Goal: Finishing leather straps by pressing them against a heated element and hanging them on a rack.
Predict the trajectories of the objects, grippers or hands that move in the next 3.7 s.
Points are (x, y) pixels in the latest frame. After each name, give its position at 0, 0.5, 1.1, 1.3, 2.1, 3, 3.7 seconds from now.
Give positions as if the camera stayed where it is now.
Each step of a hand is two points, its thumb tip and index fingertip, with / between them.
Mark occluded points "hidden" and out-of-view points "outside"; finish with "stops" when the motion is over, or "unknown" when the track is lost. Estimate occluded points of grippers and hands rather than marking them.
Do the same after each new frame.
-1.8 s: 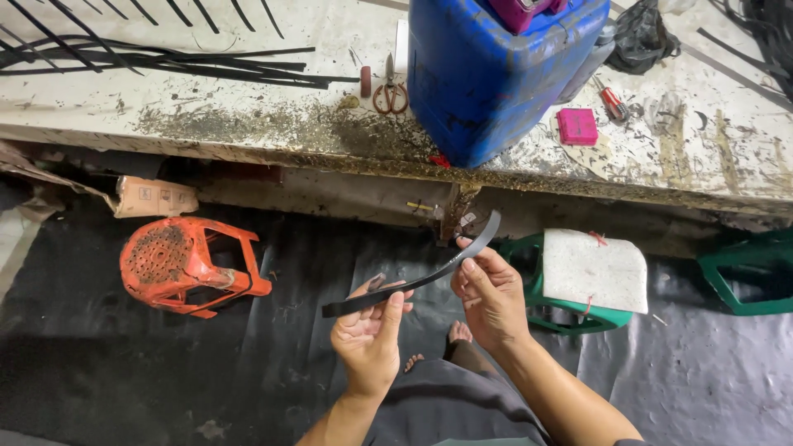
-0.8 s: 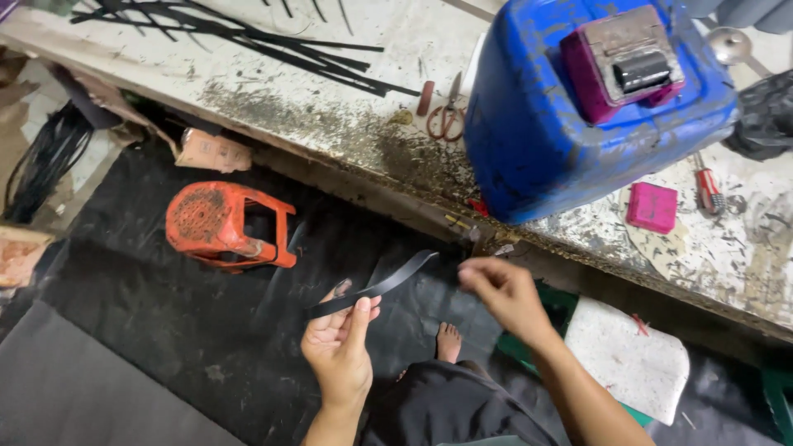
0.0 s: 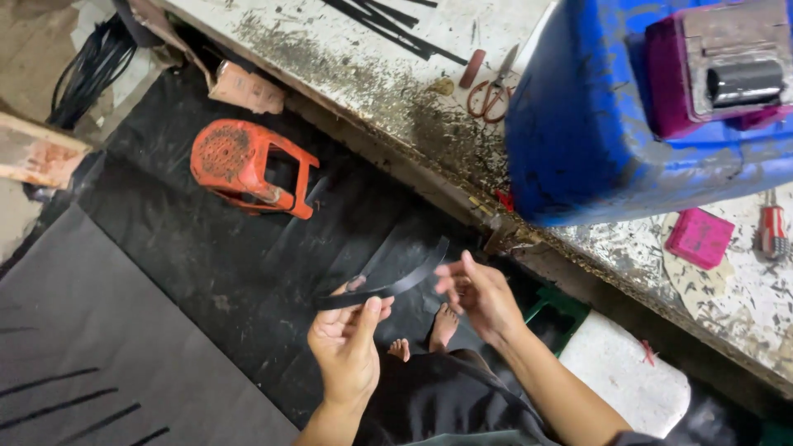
black leather strap: (394, 289) (423, 297) (449, 421) outside outside outside hidden
left hand: (376, 303)/(364, 282) (370, 383)/(363, 374) outside outside outside unknown
right hand: (462, 253)/(436, 273) (432, 291)/(435, 304) outside outside outside outside unknown

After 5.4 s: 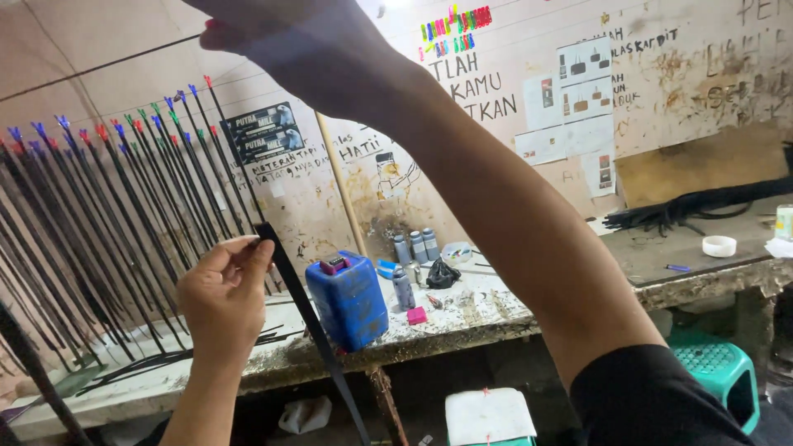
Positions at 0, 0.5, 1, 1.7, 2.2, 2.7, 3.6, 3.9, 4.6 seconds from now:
black leather strap: (316, 332) (266, 331) (207, 318) (189, 319) (188, 319) (183, 312) (204, 410) outside hidden
red clothespin: hidden hidden (119, 97) (148, 106) (115, 114) (79, 122) hidden hidden hidden
left hand: (270, 253)/(264, 243) (209, 191)/(203, 189) (151, 151)/(150, 148) (140, 144)/(144, 142) (139, 201)/(145, 194) (144, 255)/(170, 238) (18, 331)/(55, 332) outside outside

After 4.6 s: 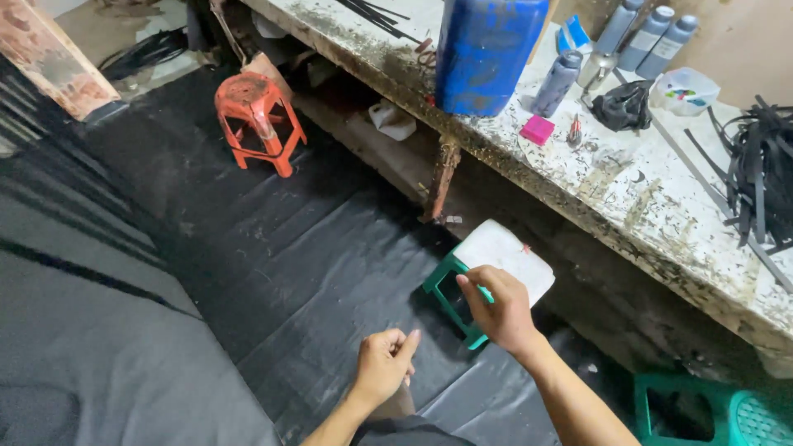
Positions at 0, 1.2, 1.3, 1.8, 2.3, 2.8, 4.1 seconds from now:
black leather strap: hidden (330, 1) (330, 1) (330, 1) outside outside outside
left hand: (419, 333)/(404, 365) (331, 103)/(334, 111) (333, 75)/(332, 85) (351, 21)/(348, 29) outside outside outside
right hand: (461, 280)/(466, 288) (371, 48)/(382, 58) (375, 35)/(383, 45) (389, 28)/(390, 26) (390, 30)/(392, 32) outside outside

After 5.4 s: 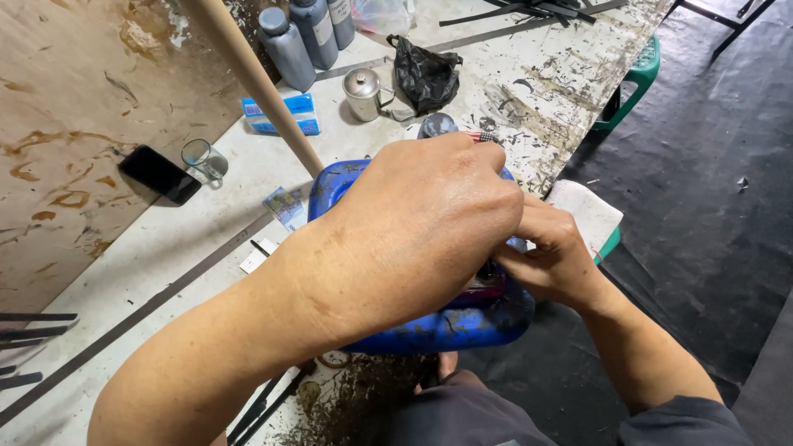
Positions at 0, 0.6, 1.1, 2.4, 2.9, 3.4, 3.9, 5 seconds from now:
black leather strap: (266, 403) (441, 250) (405, 253) (317, 252) (320, 249) (322, 247) (319, 258) (476, 252)
left hand: (469, 223)/(468, 240) (423, 243)/(399, 246) (382, 255)/(379, 250) (447, 251)/(442, 249) (454, 255)/(448, 257) stops
right hand: (485, 236)/(481, 237) (475, 241)/(467, 236) (468, 246)/(460, 244) (485, 249)/(479, 242) (527, 250)/(527, 247) (489, 250)/(488, 247) (490, 253)/(485, 246) (524, 259)/(531, 251)

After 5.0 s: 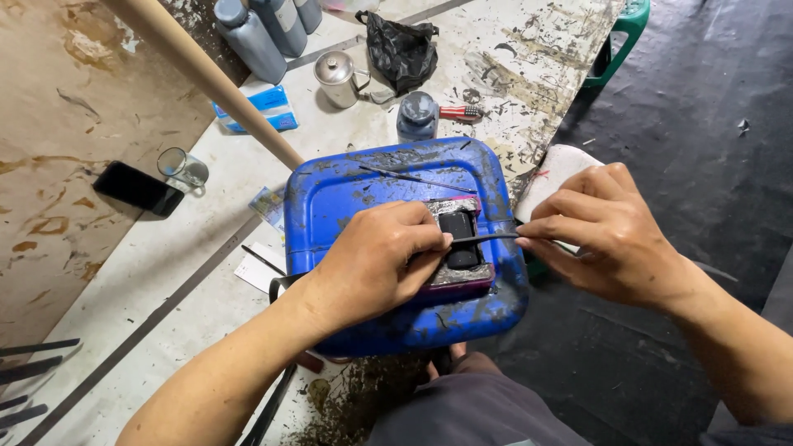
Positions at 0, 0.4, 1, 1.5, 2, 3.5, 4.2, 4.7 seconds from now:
right hand: (519, 243)/(525, 235) (493, 243)/(499, 238) (487, 246)/(497, 240) (474, 241)/(483, 235) (493, 250)/(498, 238) (483, 242)/(498, 237) (511, 243)/(524, 239) (490, 242)/(508, 239)

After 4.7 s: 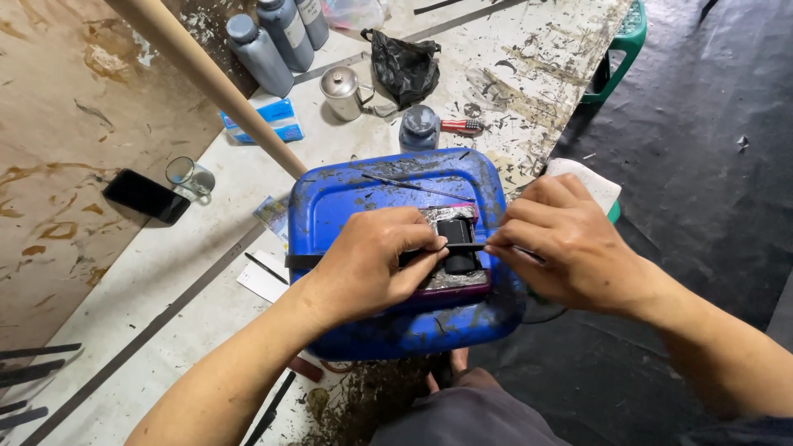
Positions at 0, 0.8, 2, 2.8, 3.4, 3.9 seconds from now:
right hand: (487, 248)/(504, 245) (511, 245)/(515, 242) (482, 252)/(488, 240) (493, 247)/(509, 245) (508, 249)/(518, 247) (500, 249)/(511, 245)

